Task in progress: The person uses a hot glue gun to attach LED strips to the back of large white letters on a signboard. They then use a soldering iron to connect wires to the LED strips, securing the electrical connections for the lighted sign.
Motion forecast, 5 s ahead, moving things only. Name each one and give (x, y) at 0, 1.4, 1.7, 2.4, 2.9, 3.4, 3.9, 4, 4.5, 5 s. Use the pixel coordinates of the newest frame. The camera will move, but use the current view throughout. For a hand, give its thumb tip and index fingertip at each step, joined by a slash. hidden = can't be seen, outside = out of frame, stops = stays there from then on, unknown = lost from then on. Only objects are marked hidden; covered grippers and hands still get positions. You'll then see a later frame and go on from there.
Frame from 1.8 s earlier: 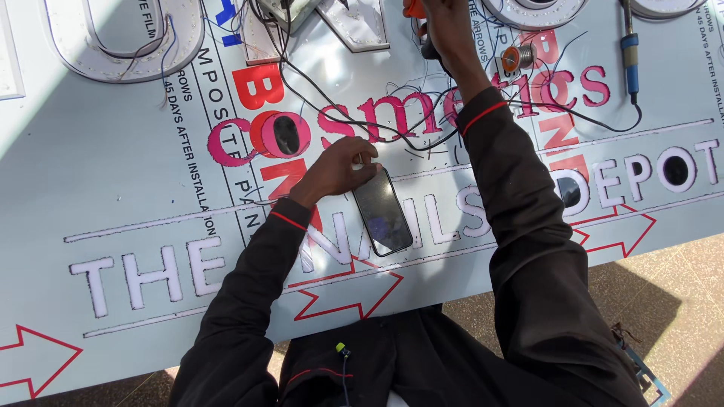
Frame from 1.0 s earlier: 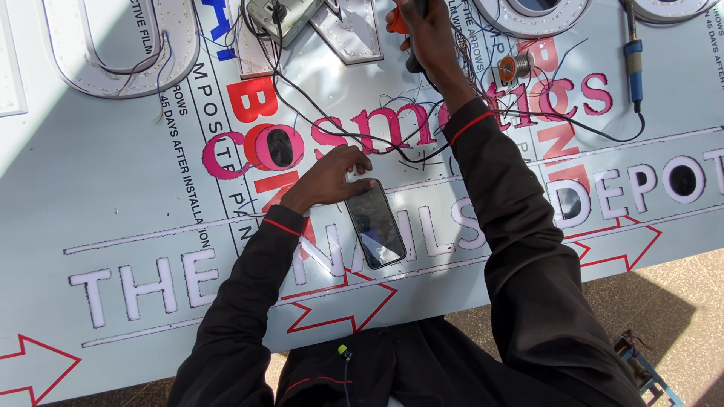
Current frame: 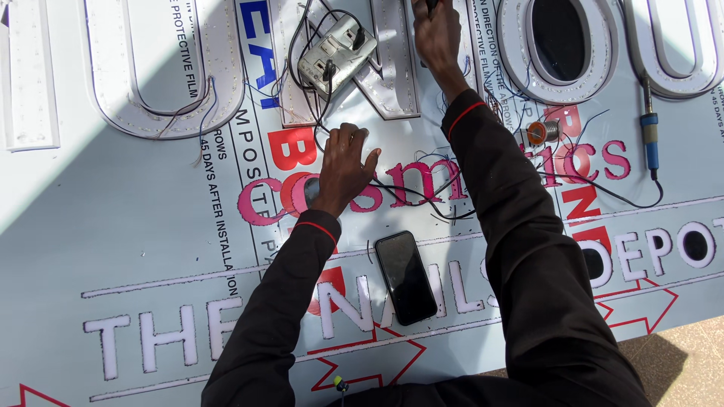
black and orange hot glue gun: (431, 3) (436, 22) (437, 38) (443, 36) (453, 33) (453, 37) (467, 75) (469, 76) (504, 82) (569, 90)
white power strip: (337, 54) (337, 54) (337, 54) (337, 54) (337, 54) (337, 54) (337, 54) (337, 54) (372, 57) (461, 98)
left hand: (380, 150)/(370, 135) (380, 146)/(371, 135) (381, 145)/(371, 136) (381, 144)/(372, 134) (381, 145)/(372, 136) (379, 144)/(370, 135) (355, 118)/(339, 95) (354, 103)/(313, 59) (373, 81)/(334, 37) (443, 116)/(429, 63)
right hand: outside (416, 13)/(417, 11) (430, 33)/(429, 35) (428, 32)/(439, 30) (434, 33)/(447, 10) (434, 41)/(450, 24) (455, 84)/(453, 71) (459, 89)/(454, 77) (497, 92)/(491, 78) (567, 99)/(558, 71)

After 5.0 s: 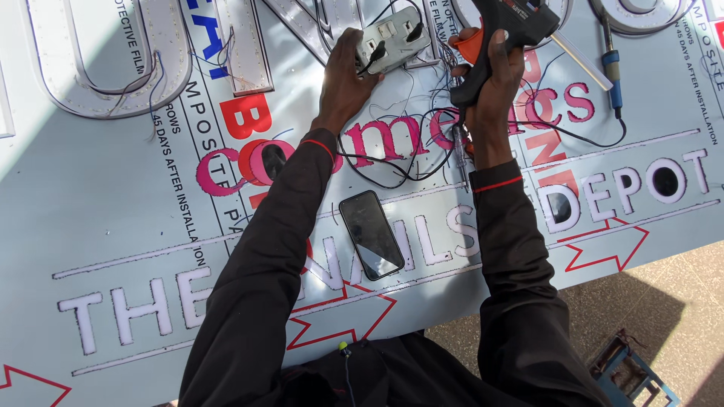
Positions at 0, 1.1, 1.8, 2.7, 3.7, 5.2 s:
black and orange hot glue gun: (506, 25) (416, 29) (341, 15) (321, 16) outside outside
white power strip: (391, 41) (362, 35) stops
left hand: (392, 71)/(368, 15) (301, 120)/(302, 114) (227, 98)/(221, 96) (226, 99)/(222, 98) (229, 95)/(221, 99) (223, 95)/(216, 106)
right hand: (502, 33)/(496, 8) (413, 46)/(407, 28) (335, 30)/(337, 14) (308, 3)/(309, 10) outside outside

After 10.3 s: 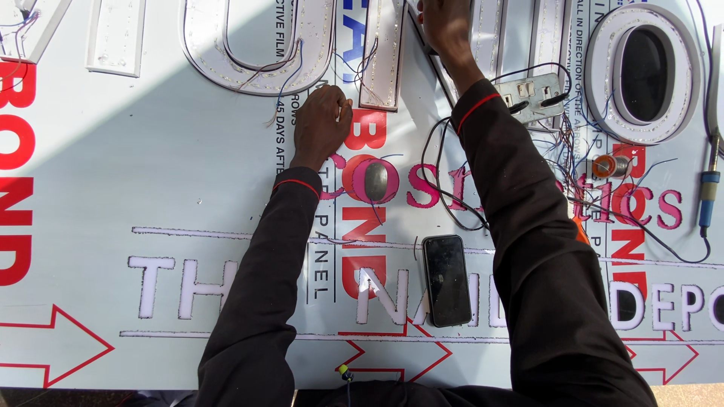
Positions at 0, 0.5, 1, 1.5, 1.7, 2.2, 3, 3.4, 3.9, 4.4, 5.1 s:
black and orange hot glue gun: hidden (437, 10) (435, 13) (432, 18) (434, 18) (434, 17) (440, 33) (439, 32) (438, 37) (438, 39) (439, 69)
left hand: (352, 98)/(344, 108) (352, 98)/(344, 107) (352, 97)/(344, 106) (351, 97)/(343, 107) (352, 97)/(343, 108) (352, 97)/(344, 106) (353, 95)/(345, 104) (352, 96)/(344, 105) (352, 95)/(344, 104) (352, 95)/(344, 104) (352, 104)/(373, 60)

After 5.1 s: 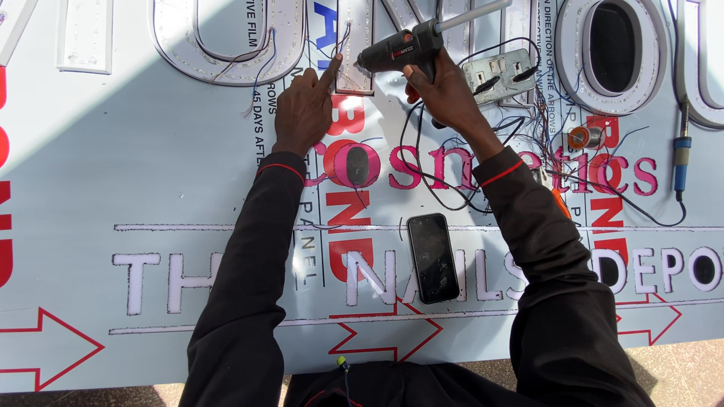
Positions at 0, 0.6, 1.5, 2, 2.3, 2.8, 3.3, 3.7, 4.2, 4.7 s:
black and orange hot glue gun: (412, 50) (404, 63) (417, 61) (417, 65) (415, 66) (418, 64) (420, 61) (429, 23) (405, 24) (407, 22)
left hand: (329, 90)/(346, 44) (332, 91)/(331, 84) stops
right hand: (407, 72)/(412, 59) (402, 87)/(406, 79) (415, 86)/(418, 74) (415, 93)/(423, 79) (412, 94)/(417, 76) (413, 92)/(419, 79) (416, 88)/(421, 74) (416, 45)/(422, 24) (391, 40)/(412, 21) (394, 44)/(420, 15)

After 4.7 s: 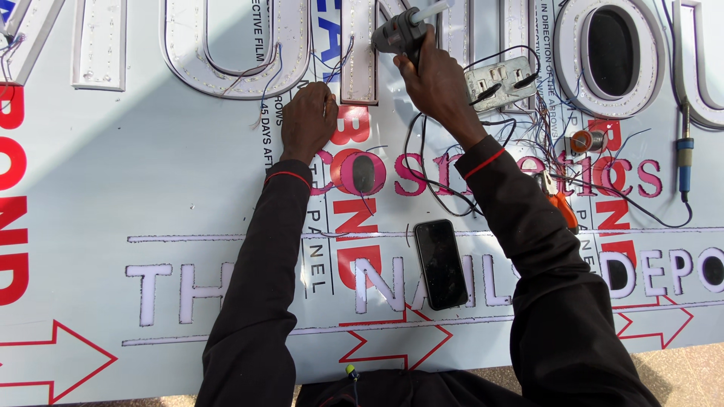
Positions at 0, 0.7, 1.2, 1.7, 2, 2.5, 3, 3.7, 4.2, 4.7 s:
black and orange hot glue gun: (406, 35) (443, 17) (440, 53) (434, 82) (471, 96) (482, 140) (517, 158) (509, 156) (503, 152) (503, 153)
left hand: (334, 93)/(332, 96) (331, 94)/(329, 98) (332, 93)/(329, 89) (331, 93)/(330, 97) (332, 93)/(330, 97) (348, 86)/(336, 95) (349, 89)/(336, 87) (353, 89)/(337, 78) (350, 90)/(333, 72) (340, 82)/(325, 64)
right hand: (395, 56)/(419, 28) (429, 33)/(432, 20) (426, 74)/(429, 55) (423, 105)/(434, 90) (457, 121)/(465, 99) (473, 165)/(476, 150) (508, 176)/(500, 158) (506, 173)/(485, 154) (508, 170)/(482, 158) (511, 170)/(491, 162)

